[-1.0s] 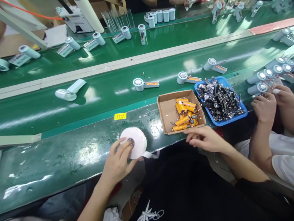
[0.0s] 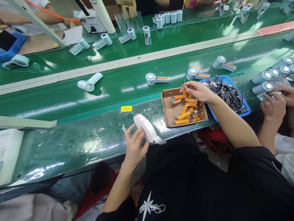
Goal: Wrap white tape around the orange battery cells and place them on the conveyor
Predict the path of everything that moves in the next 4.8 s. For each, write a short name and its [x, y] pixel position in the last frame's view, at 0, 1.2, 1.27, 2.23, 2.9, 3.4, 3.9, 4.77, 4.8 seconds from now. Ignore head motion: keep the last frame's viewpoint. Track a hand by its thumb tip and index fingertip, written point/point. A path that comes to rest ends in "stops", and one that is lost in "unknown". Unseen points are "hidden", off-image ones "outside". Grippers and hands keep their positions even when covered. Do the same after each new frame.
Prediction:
white tape roll: [145, 128] [152, 117] [154, 118] [162, 111] [148, 125] stops
orange battery cell: [185, 93] [179, 115] [179, 117] [186, 106] [212, 96] [201, 96] [201, 102] [157, 81] [158, 81]
pale blue fan housing: [90, 83] [90, 83] [90, 83] [90, 83] [90, 83] [124, 85] [151, 86] [155, 85] [156, 85]
left hand: [145, 137]/[148, 131] [149, 131]/[158, 119] [150, 131]/[161, 120] [163, 123]/[171, 114] [140, 112]/[141, 109] unknown
right hand: [182, 91]/[179, 89] [175, 144]/[173, 134] [178, 138]/[173, 122] [182, 111]/[180, 99] [211, 101]/[215, 95] [202, 102]/[202, 102] [197, 106]/[197, 98] [157, 85]/[153, 80] [158, 85]/[154, 80]

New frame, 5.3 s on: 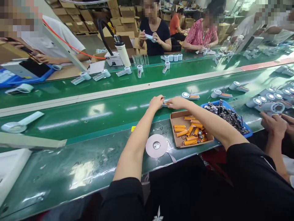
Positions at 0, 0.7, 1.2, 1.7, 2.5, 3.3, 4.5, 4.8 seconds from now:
orange battery cell: [168, 108] [171, 117] hidden hidden hidden hidden hidden hidden
pale blue fan housing: [165, 103] [165, 118] hidden hidden hidden hidden hidden hidden
left hand: [163, 99]/[164, 98] [133, 159]/[130, 151] [130, 157]/[128, 149] outside outside outside outside outside
right hand: [170, 105]/[169, 103] [168, 186]/[164, 188] [143, 204]/[141, 203] unknown

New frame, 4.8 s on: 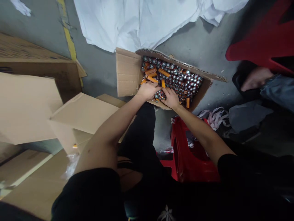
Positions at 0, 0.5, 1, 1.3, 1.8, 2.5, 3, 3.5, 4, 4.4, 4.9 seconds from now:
bunch of orange battery cells: [160, 94] [163, 93] [169, 96] [180, 110] hidden hidden outside hidden hidden hidden hidden
left hand: [155, 91]/[160, 89] [158, 90]/[161, 89] [161, 92]/[168, 89] [166, 100]/[178, 94] unknown
right hand: [161, 98]/[161, 88] [163, 98]/[162, 89] [165, 102]/[167, 91] [171, 127]/[176, 100] unknown

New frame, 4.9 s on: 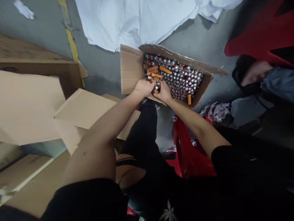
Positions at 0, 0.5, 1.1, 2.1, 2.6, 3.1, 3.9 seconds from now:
bunch of orange battery cells: [157, 87] [156, 90] [155, 86] [155, 91] [153, 89] [159, 92] [155, 93]
left hand: [151, 91]/[154, 78] [152, 92]/[155, 82] [152, 91]/[152, 77] [154, 91]/[154, 86] [153, 92]/[155, 85] [157, 96]/[158, 88] [156, 97]/[156, 89]
right hand: [153, 93]/[155, 82] [155, 96]/[155, 82] [154, 94]/[154, 78] [156, 98]/[154, 85] [153, 96]/[156, 83] [155, 95]/[159, 84] [154, 96]/[155, 90]

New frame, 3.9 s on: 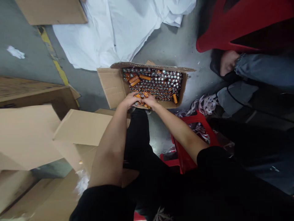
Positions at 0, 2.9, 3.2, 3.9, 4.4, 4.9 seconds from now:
bunch of orange battery cells: [142, 98] outside hidden hidden hidden hidden
left hand: [143, 102]/[142, 94] outside unknown

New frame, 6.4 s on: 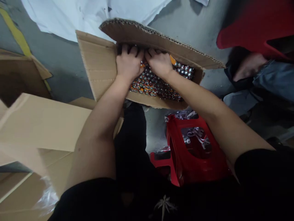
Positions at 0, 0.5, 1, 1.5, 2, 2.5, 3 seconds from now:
bunch of orange battery cells: [144, 63] [149, 76] [174, 129] hidden outside outside outside
left hand: [148, 63]/[144, 53] [149, 81]/[148, 71] [169, 133]/[170, 124] unknown
right hand: [147, 56]/[145, 55] [155, 75]/[152, 72] [186, 134]/[182, 125] unknown

